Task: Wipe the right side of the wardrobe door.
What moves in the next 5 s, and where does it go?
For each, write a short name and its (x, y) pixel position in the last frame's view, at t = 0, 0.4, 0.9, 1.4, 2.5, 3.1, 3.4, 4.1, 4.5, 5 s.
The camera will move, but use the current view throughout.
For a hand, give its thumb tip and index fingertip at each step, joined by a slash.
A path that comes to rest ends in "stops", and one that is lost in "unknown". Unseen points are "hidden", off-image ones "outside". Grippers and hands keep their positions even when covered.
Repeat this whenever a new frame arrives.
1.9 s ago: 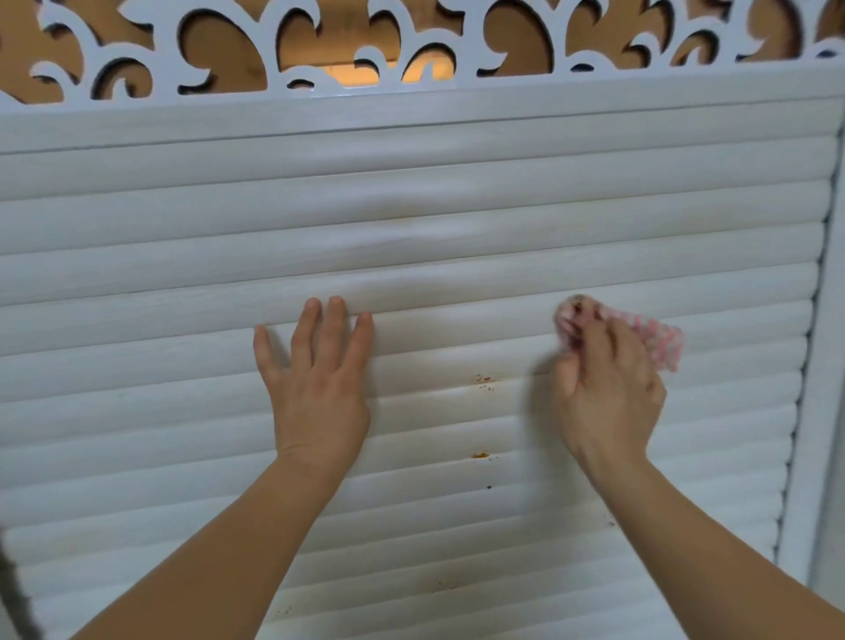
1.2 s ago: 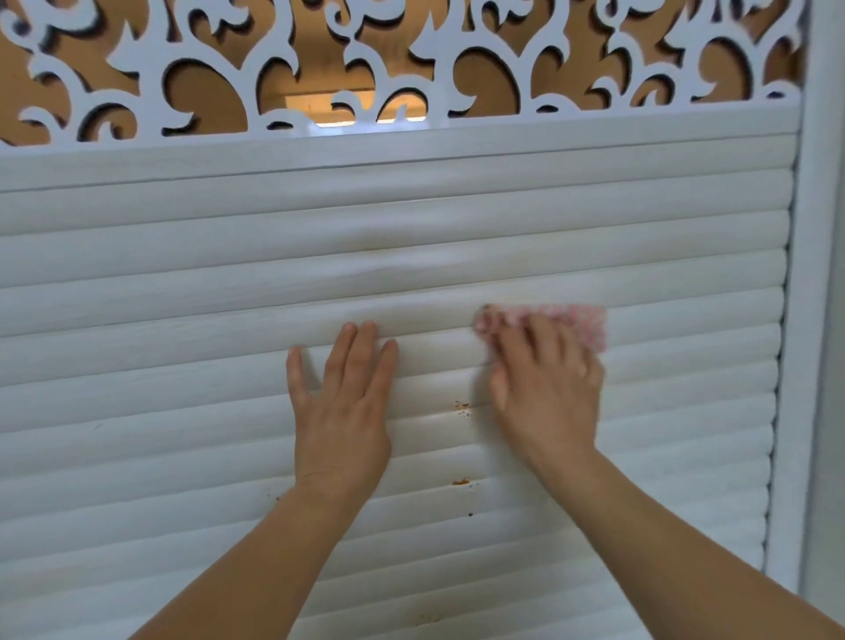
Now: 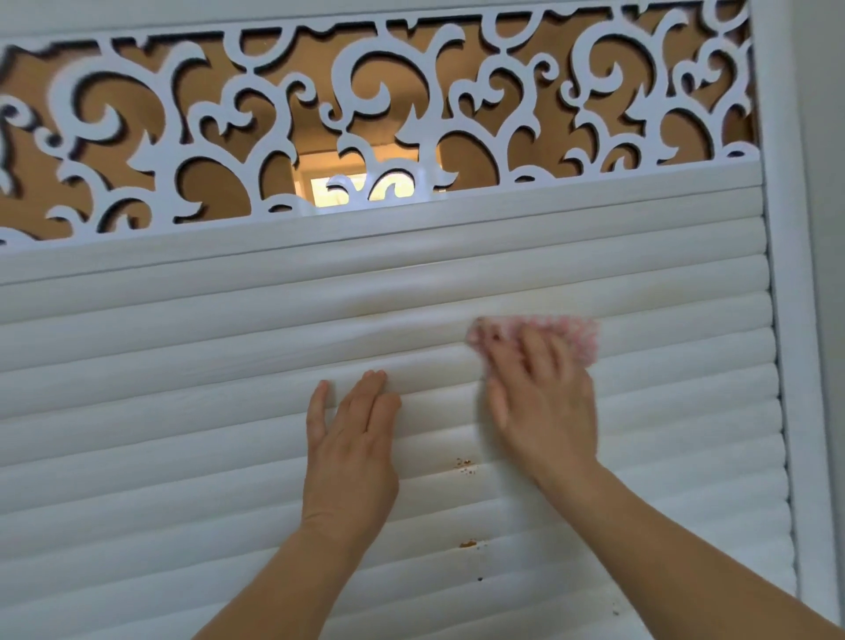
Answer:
pink and white striped cloth: (535, 337) (410, 318) (322, 324) (441, 312) (348, 256) (578, 218) (666, 208) (560, 283) (562, 290) (574, 294)
left hand: (354, 443)/(390, 402) (319, 440)/(350, 412) (272, 452)/(312, 421) (266, 458)/(303, 428) (253, 424)/(293, 409) (377, 371)/(404, 370) (385, 371)/(408, 369) (394, 361)/(407, 363) (397, 356)/(412, 358) (391, 357)/(405, 368)
right hand: (495, 376)/(494, 339) (401, 377)/(379, 333) (313, 369)/(289, 334) (422, 336)/(410, 304) (348, 311)/(317, 285) (573, 240)/(547, 220) (665, 225)/(651, 203) (566, 323)/(536, 304) (542, 318)/(529, 295) (555, 318)/(546, 284)

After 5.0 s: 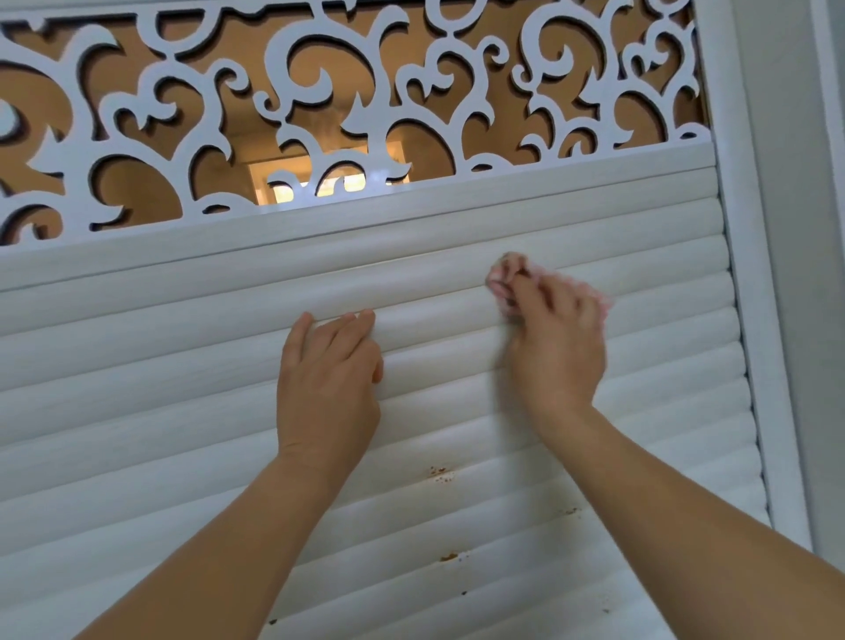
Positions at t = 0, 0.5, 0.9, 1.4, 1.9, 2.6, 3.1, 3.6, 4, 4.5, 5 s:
pink and white striped cloth: (541, 285) (554, 321) (467, 361) (664, 322) (635, 295) (708, 275) (689, 251) (686, 251) (620, 226) (719, 227) (646, 379)
left hand: (352, 366)/(369, 376) (347, 369)/(364, 384) (345, 379)/(366, 386) (419, 376)/(440, 389) (502, 350)/(515, 359) (499, 347)/(516, 352) (502, 347)/(517, 355) (500, 346)/(516, 351) (498, 346)/(515, 352) (498, 343)/(512, 352) (499, 394)/(513, 402)
right hand: (524, 311)/(512, 276) (541, 358)/(525, 324) (464, 404)/(436, 380) (683, 352)/(657, 308) (631, 329)/(604, 306) (704, 305)/(681, 273) (675, 291)/(654, 240) (666, 288)/(648, 242) (630, 278)/(590, 218) (705, 271)/(689, 207) (641, 413)/(620, 368)

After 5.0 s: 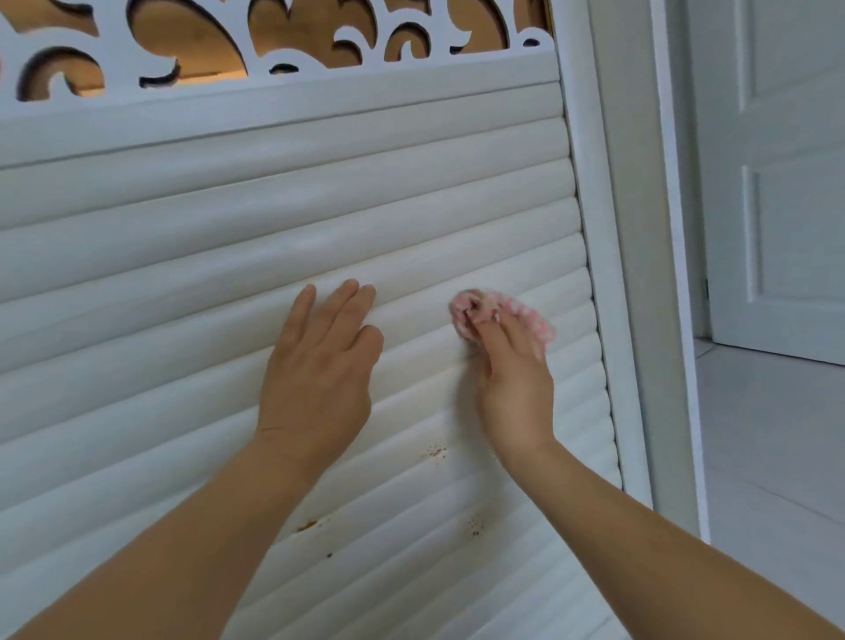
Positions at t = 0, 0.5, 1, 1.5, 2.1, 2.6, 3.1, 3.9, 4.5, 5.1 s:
pink and white striped cloth: (499, 315) (455, 336) (381, 392) (560, 329) (579, 322) (516, 349) (565, 282) (289, 409) (333, 428) (269, 461)
left hand: (337, 351)/(359, 358) (246, 410)/(275, 416) (285, 419)/(306, 428) (337, 414)/(360, 428) (393, 408)/(407, 422) (399, 401)/(408, 415) (399, 403)/(410, 414) (177, 622)/(221, 599) outside outside
right hand: (495, 349)/(475, 306) (447, 366)/(435, 332) (391, 413)/(365, 413) (558, 358)/(544, 328) (579, 354)/(573, 308) (511, 373)/(496, 353) (560, 299)/(558, 271) (315, 437)/(277, 404) (342, 447)/(305, 430) (272, 501)/(255, 469)

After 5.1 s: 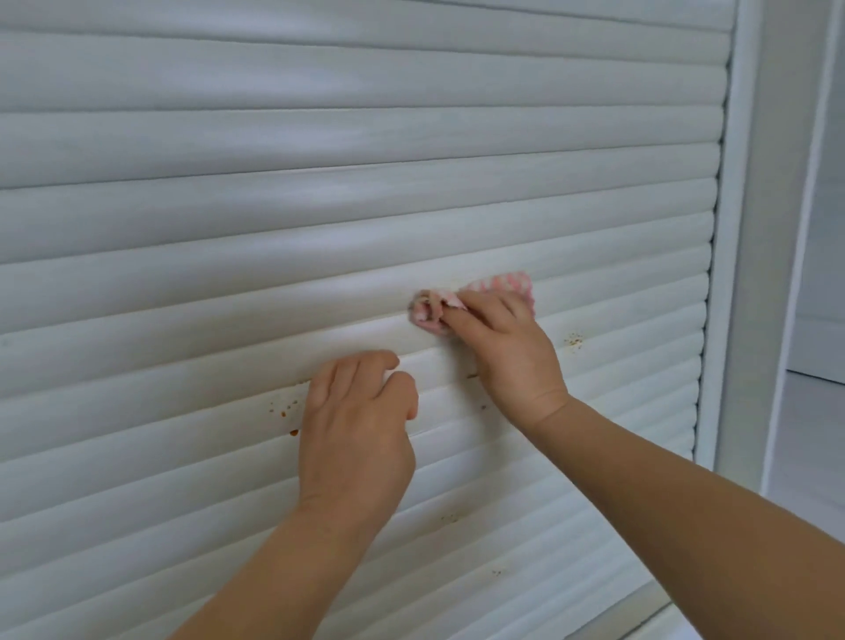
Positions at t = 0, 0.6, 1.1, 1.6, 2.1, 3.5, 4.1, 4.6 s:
pink and white striped cloth: (470, 300) (394, 319) (351, 378) (276, 395) (225, 421) (281, 445) (488, 382) (483, 381)
left hand: (373, 419)/(403, 411) (362, 467)/(383, 431) (274, 566)/(279, 522) (240, 582)/(246, 542) (235, 585)/(248, 551) (256, 583)/(266, 557) (361, 567)/(375, 539) (367, 572)/(378, 545)
right hand: (476, 328)/(448, 310) (402, 341)/(374, 317) (367, 391)/(331, 370) (292, 419)/(270, 394) (226, 458)/(205, 422) (301, 464)/(275, 436) (492, 407)/(474, 385) (463, 438)/(446, 385)

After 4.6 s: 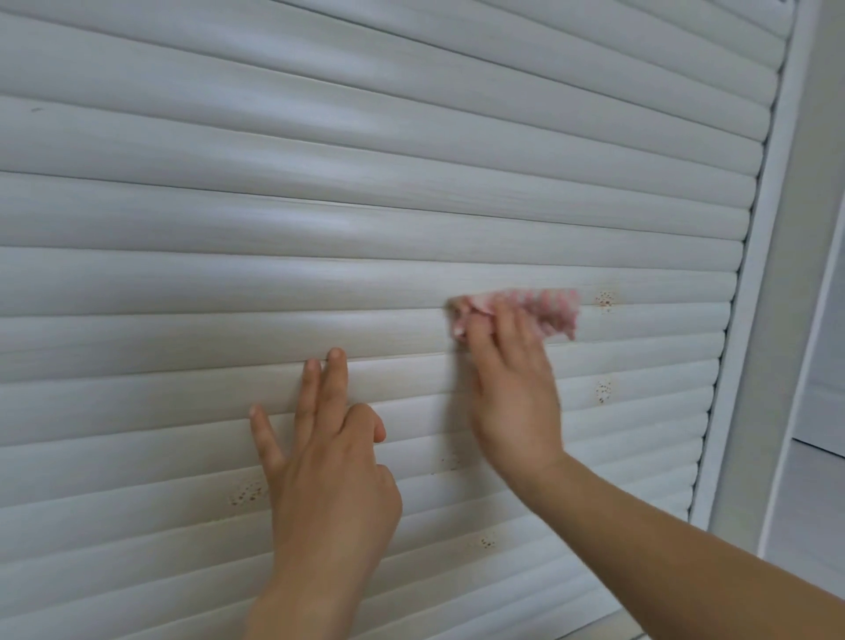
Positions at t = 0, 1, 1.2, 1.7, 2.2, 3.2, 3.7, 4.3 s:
pink and white striped cloth: (515, 310) (463, 331) (526, 341) (508, 350) (676, 352) (613, 312) (671, 326) (595, 302)
left hand: (359, 490)/(383, 449) (378, 490)/(397, 455) (367, 455)/(390, 438) (418, 502)/(443, 463) (502, 399)/(501, 397) (523, 394)/(507, 391) (524, 394)/(505, 393) (527, 388)/(508, 384)
right hand: (485, 365)/(473, 314) (469, 396)/(430, 349) (525, 407)/(494, 353) (497, 420)/(472, 355) (627, 380)/(653, 321) (578, 366)/(570, 313) (630, 346)/(626, 304) (568, 363)/(550, 308)

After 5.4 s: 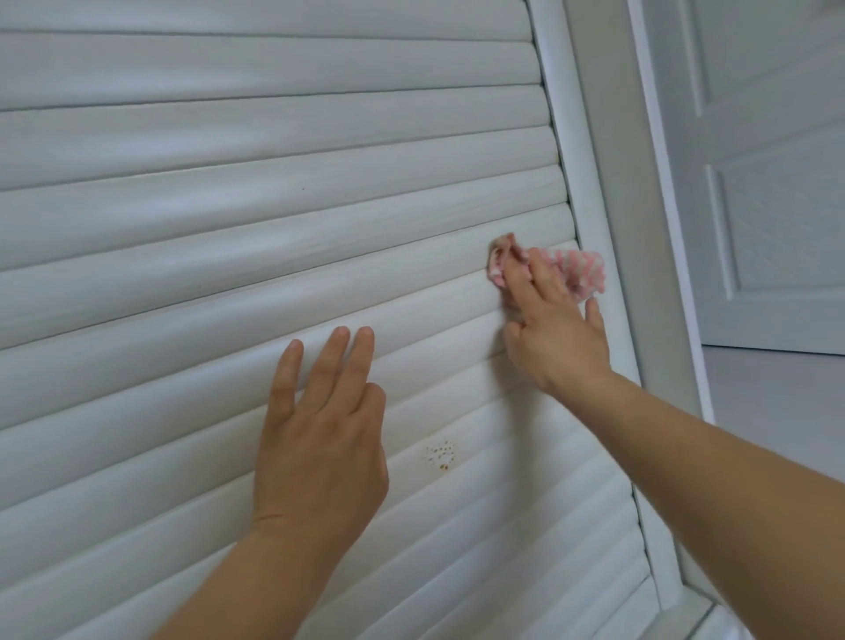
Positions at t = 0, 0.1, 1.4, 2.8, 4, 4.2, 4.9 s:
pink and white striped cloth: (547, 269) (575, 265) (443, 430) (567, 389) (522, 456) (457, 477) (597, 442)
left hand: (355, 424)/(363, 425) (361, 419)/(366, 423) (292, 543)/(316, 548) (367, 522)/(383, 527) (298, 561)/(326, 561) (372, 547)/(390, 543) (393, 546)/(408, 549)
right hand: (517, 324)/(509, 250) (540, 311)/(540, 241) (403, 532)/(381, 452) (538, 442)/(528, 372) (478, 519)/(476, 442) (435, 565)/(408, 508) (563, 478)/(569, 408)

